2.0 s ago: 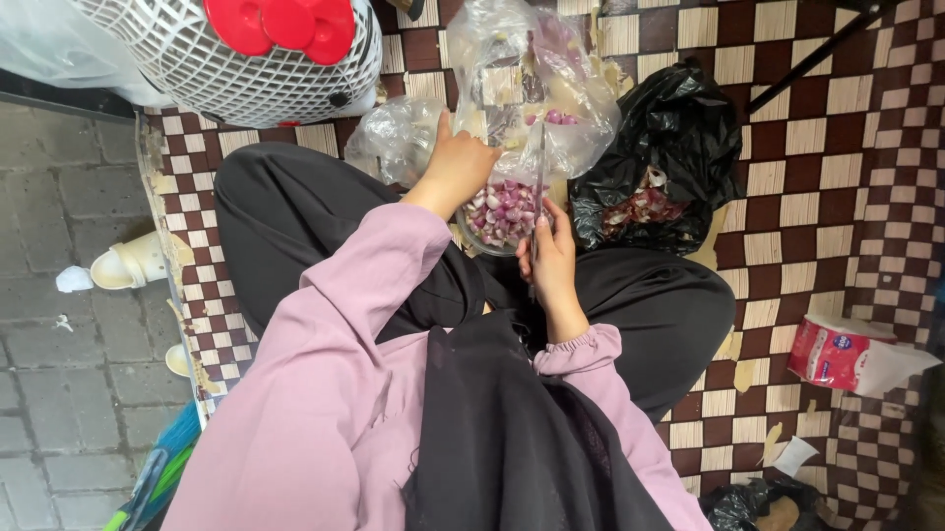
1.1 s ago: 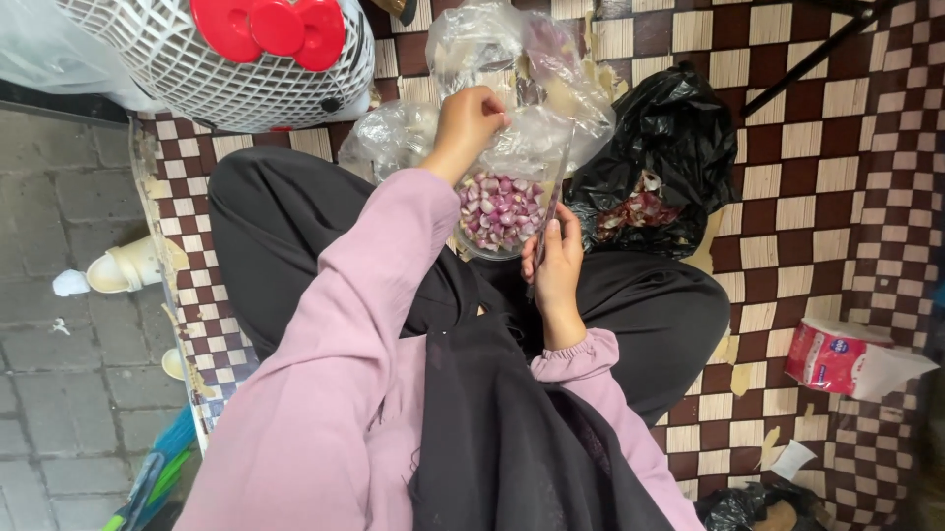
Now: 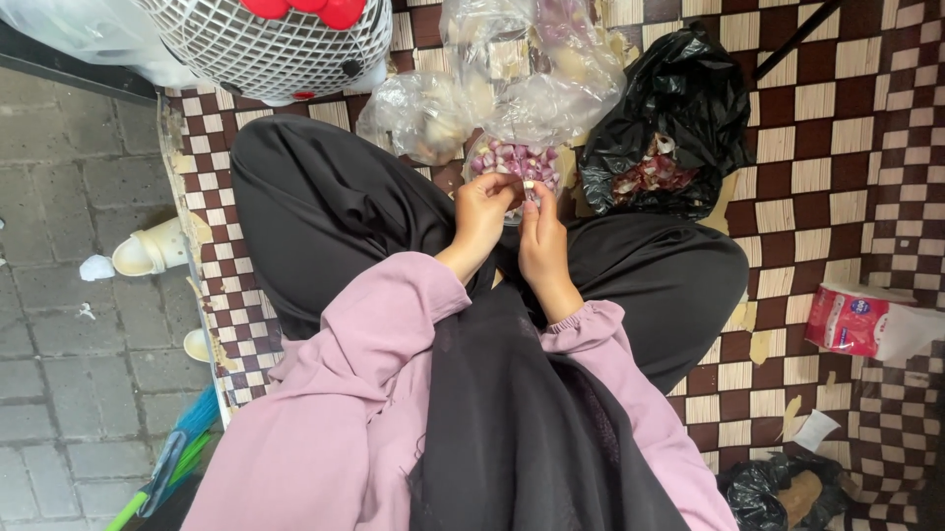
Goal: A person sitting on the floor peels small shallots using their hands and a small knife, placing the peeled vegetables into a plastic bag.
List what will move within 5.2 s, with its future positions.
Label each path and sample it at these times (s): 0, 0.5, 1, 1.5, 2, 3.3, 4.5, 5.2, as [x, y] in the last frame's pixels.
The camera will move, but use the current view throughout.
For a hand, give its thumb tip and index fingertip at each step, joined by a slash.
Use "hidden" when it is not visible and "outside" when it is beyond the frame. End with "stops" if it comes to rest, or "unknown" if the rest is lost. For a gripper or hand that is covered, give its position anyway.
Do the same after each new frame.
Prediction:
small knife: [527, 174] [528, 166] [526, 171] [634, 151] [630, 140] [524, 171] [537, 162] [510, 175]
small purple shallot: [529, 187] [505, 175] hidden hidden hidden hidden hidden hidden
small purple shallot: hidden hidden hidden hidden hidden [526, 182] [507, 173] [515, 184]
left hand: [520, 183]/[522, 181] [504, 183]/[503, 175] [488, 170]/[488, 155] [568, 147]/[576, 150] [564, 93]/[549, 90] [520, 181]/[520, 172] [509, 179]/[507, 164] [513, 185]/[511, 176]
right hand: [530, 205]/[529, 184] [530, 200]/[537, 171] [528, 200]/[530, 177] [628, 179]/[632, 160] [625, 168]/[623, 153] [531, 202]/[533, 175] [551, 180]/[540, 166] [520, 202]/[518, 179]

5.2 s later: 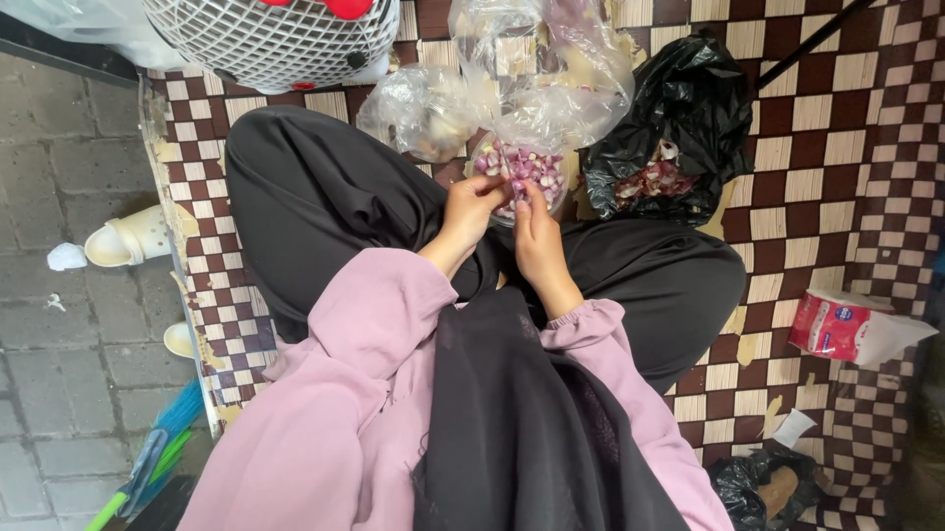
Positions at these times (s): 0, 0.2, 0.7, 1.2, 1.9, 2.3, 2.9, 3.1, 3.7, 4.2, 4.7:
small knife: [511, 177] [522, 176] [521, 176] [528, 174] [587, 137] [596, 122] [598, 125] [604, 125] [603, 127] [590, 142] [577, 161]
large clear plastic bag of shallots: [540, 69] [540, 69] [540, 69] [540, 69] [551, 35] [547, 31] [548, 43] [545, 39] [543, 40] [556, 32] [556, 32]
small purple shallot: hidden hidden hidden hidden hidden hidden hidden hidden hidden [555, 101] [532, 184]
left hand: [513, 186]/[510, 177] [517, 193]/[512, 182] [516, 188]/[508, 182] [507, 180]/[502, 167] [565, 25]/outside [565, 20]/outside [552, 47]/[593, 0] [561, 35]/outside [558, 32]/outside [560, 109]/[560, 82] [534, 198]/[535, 173]
right hand: [521, 205]/[519, 182] [522, 198]/[518, 186] [533, 194]/[519, 189] [539, 196]/[537, 173] [589, 165]/[589, 142] [595, 155]/[589, 141] [597, 160]/[590, 146] [601, 159]/[597, 144] [601, 160]/[596, 144] [595, 167]/[588, 148] [534, 197]/[608, 147]

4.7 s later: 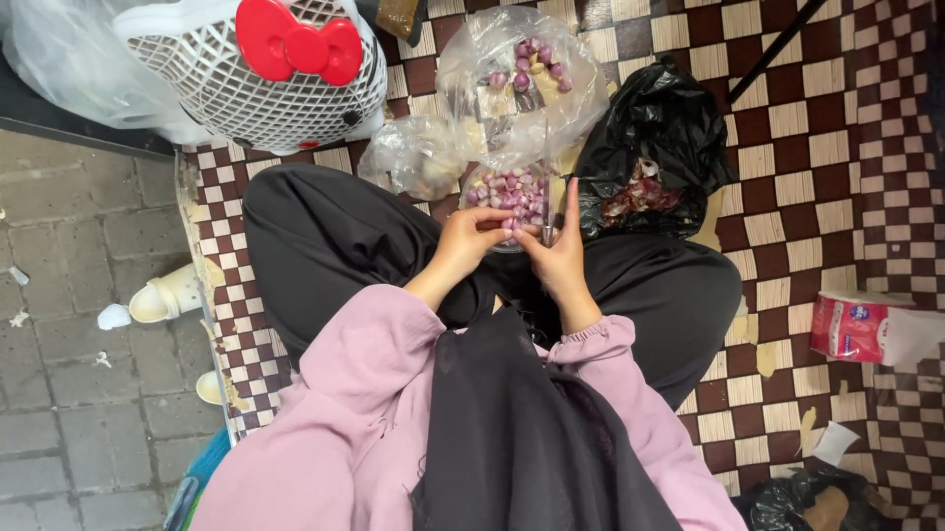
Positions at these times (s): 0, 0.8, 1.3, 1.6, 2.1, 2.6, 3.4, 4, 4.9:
small knife: [548, 199] [549, 197] [557, 201] [554, 194] [536, 202] [517, 210] [512, 208] [516, 208] [515, 197]
right hand: [512, 236]/[576, 184] [521, 226]/[572, 186] [522, 226]/[579, 189] [520, 228]/[575, 190] [546, 225]/[547, 203] [533, 233]/[519, 216] [528, 236]/[516, 215] [530, 231]/[516, 213] [530, 225]/[520, 210]

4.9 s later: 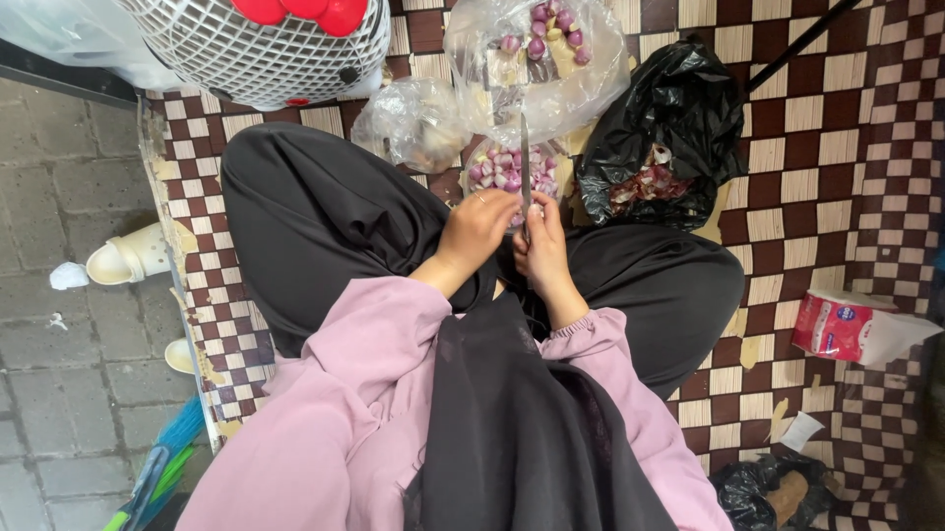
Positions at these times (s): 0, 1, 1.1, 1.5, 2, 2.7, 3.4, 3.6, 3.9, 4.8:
small purple shallot: [520, 211] [511, 199] [511, 200] [515, 202] [515, 203] [515, 202] [496, 183] [491, 182] [511, 185] [514, 192]
left hand: [514, 207]/[520, 200] [506, 196]/[506, 193] [505, 197]/[505, 195] [507, 200]/[508, 198] [505, 204]/[507, 199] [507, 204]/[507, 199] [495, 181]/[499, 172] [492, 189]/[494, 163] [506, 194]/[502, 176] [511, 194]/[507, 181]
right hand: [539, 208]/[529, 192] [524, 219]/[515, 193] [521, 220]/[515, 195] [520, 218]/[513, 198] [518, 211]/[515, 199] [524, 209]/[519, 204] [540, 205]/[546, 177] [538, 207]/[543, 177] [527, 212]/[529, 181] [522, 219]/[520, 188]

